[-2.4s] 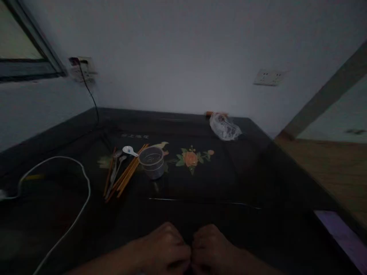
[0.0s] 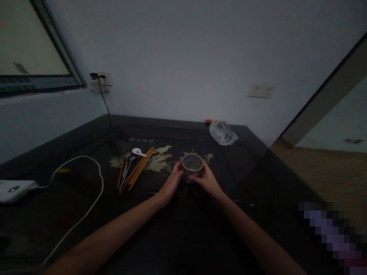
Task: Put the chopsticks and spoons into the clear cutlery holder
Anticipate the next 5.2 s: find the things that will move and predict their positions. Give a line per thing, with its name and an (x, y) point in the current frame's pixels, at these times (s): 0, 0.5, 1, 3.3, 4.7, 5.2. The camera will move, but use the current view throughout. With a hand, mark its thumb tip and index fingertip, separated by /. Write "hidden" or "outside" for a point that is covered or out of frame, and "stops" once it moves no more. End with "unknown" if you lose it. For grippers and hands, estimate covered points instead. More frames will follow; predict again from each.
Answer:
clear plastic cutlery holder: (192, 167) (213, 170) stops
pair of wooden chopsticks: (141, 169) (141, 169) (141, 169) (155, 160) (176, 180) (177, 180)
pair of wooden chopsticks: hidden hidden hidden hidden (173, 186) (172, 173)
pair of wooden chopsticks: (122, 170) (122, 170) hidden hidden (169, 188) (168, 189)
white ceramic soup spoon: (139, 152) (139, 152) (139, 152) (168, 165) (183, 176) (183, 175)
short metal spoon: (126, 164) (126, 164) hidden (148, 157) (169, 173) (164, 169)
long thin metal spoon: (127, 171) (127, 171) hidden hidden (169, 194) (169, 193)
left hand: (184, 172)/(186, 160) (204, 174)/(205, 161) (138, 157)/(140, 151) (151, 166)/(151, 161) (170, 184)/(173, 177) (169, 185)/(172, 177)
right hand: (189, 177)/(195, 159) (208, 179)/(213, 161) (204, 169)/(199, 165) (149, 166)/(153, 163) (184, 187)/(178, 185) (187, 180)/(181, 179)

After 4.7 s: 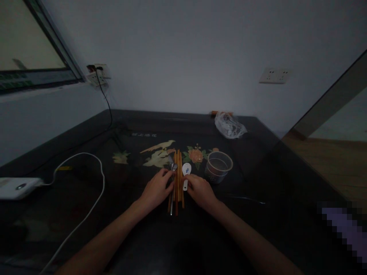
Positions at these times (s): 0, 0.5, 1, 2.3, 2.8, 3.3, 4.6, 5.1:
pair of wooden chopsticks: (180, 177) (180, 177) (180, 170) (180, 170) (180, 165) (178, 163) (270, 121) (231, 139)
left hand: (173, 181)/(176, 174) (172, 182)/(175, 174) (182, 201)/(186, 184) (183, 203)/(188, 188) (180, 198)/(188, 188) (176, 178)/(176, 166) (183, 183)/(187, 178) (221, 179)/(217, 156)
right hand: (188, 184)/(182, 182) (191, 178)/(184, 176) (181, 157)/(183, 158) (178, 161)/(181, 156) (177, 152)/(181, 151) (176, 154)/(174, 151) (259, 121)/(258, 121) (232, 134)/(233, 135)

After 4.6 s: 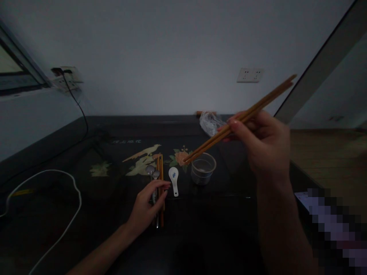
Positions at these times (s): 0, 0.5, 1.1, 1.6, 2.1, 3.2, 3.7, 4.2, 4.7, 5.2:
pair of wooden chopsticks: (240, 121) (212, 139) (207, 146) (207, 149) stops
pair of wooden chopsticks: (162, 190) (162, 190) (162, 190) (162, 190) (162, 190) (161, 189) (164, 185) (163, 176) (152, 146) (160, 149)
left hand: (165, 191)/(170, 185) (205, 181)/(200, 158) (204, 179)/(200, 159) (204, 180)/(200, 157) (199, 183)/(196, 153) (162, 163)/(160, 163) (166, 163)/(163, 161) (165, 157)/(165, 159) (154, 132)/(154, 133) (162, 140)/(163, 140)
right hand: (228, 123)/(228, 122) (210, 135)/(211, 136) (203, 143)/(205, 144) (203, 147)/(205, 146) (216, 139)/(219, 143) (164, 226)/(163, 222) (160, 232)/(160, 227) (161, 229)/(160, 225) (168, 217)/(168, 215) (189, 189)/(188, 189)

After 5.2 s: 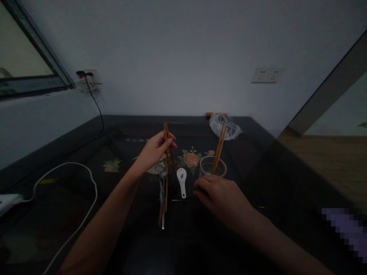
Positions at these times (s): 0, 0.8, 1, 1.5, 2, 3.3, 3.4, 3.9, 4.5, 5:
pair of wooden chopsticks: (170, 149) (155, 133) (157, 132) (213, 137) (214, 148) (211, 149) stops
left hand: (173, 139)/(173, 140) (164, 135)/(164, 135) (169, 133)/(171, 133) (215, 136)/(215, 137) (214, 146)/(216, 147) (212, 149)/(213, 149) (213, 149)/(212, 150) (213, 152)/(211, 150) (194, 147)/(193, 143) (162, 186)/(166, 187)
right hand: (199, 192)/(197, 192) (214, 158)/(212, 160) (231, 163)/(232, 159) (221, 175)/(223, 160) (221, 161)/(222, 155) (218, 151)/(216, 153) (218, 151)/(217, 153) (215, 152)/(214, 151) (231, 151)/(231, 156) (171, 191)/(172, 192)

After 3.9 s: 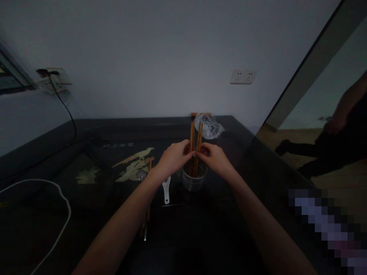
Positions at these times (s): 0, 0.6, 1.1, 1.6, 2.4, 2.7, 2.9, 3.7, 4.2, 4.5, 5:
pair of wooden chopsticks: (148, 205) (148, 205) (148, 205) (149, 197) (152, 185) (148, 169) (141, 164) (138, 171) (262, 93) (213, 129) (204, 143)
long thin metal spoon: (146, 225) (146, 225) (146, 225) (146, 225) (145, 213) (150, 210) stops
left hand: (194, 153)/(193, 151) (175, 150)/(175, 145) (142, 194)/(148, 194) (145, 207)/(149, 206) (144, 204)/(150, 201) (144, 203)/(153, 195) (144, 202)/(153, 195) (146, 196)/(151, 191) (170, 177)/(172, 165) (198, 171)/(193, 151) (188, 172)/(188, 155)
right hand: (197, 153)/(196, 152) (208, 152)/(209, 156) (150, 199)/(152, 199) (150, 168)/(152, 169) (145, 166)/(150, 163) (145, 153)/(146, 147) (140, 158)/(138, 147) (141, 184)/(141, 185) (214, 126)/(215, 126) (204, 139)/(203, 141) (198, 150)/(199, 151)

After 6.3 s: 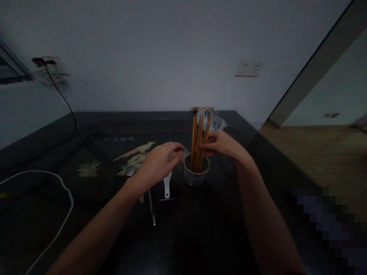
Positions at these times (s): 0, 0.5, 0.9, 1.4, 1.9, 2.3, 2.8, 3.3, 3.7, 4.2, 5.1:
short metal spoon: (132, 176) (132, 176) (132, 176) (132, 176) (132, 176) (132, 176) (132, 176) (137, 182) (136, 182) (129, 176) (174, 128)
left hand: (182, 153)/(185, 150) (182, 155)/(185, 151) (181, 154)/(184, 151) (181, 154)/(185, 151) (181, 154)/(184, 151) (176, 150)/(180, 147) (133, 170)/(132, 173) (137, 175)/(130, 181) (136, 176)/(131, 182) (130, 174)/(129, 178) (178, 135)/(178, 134)
right hand: (199, 147)/(200, 146) (197, 148)/(200, 149) (200, 147)/(203, 150) (201, 144)/(203, 148) (199, 146)/(202, 148) (208, 138)/(216, 146) (176, 175)/(189, 180) (156, 211)/(163, 210) (151, 214)/(153, 215) (148, 217)/(152, 216) (200, 175)/(203, 173)

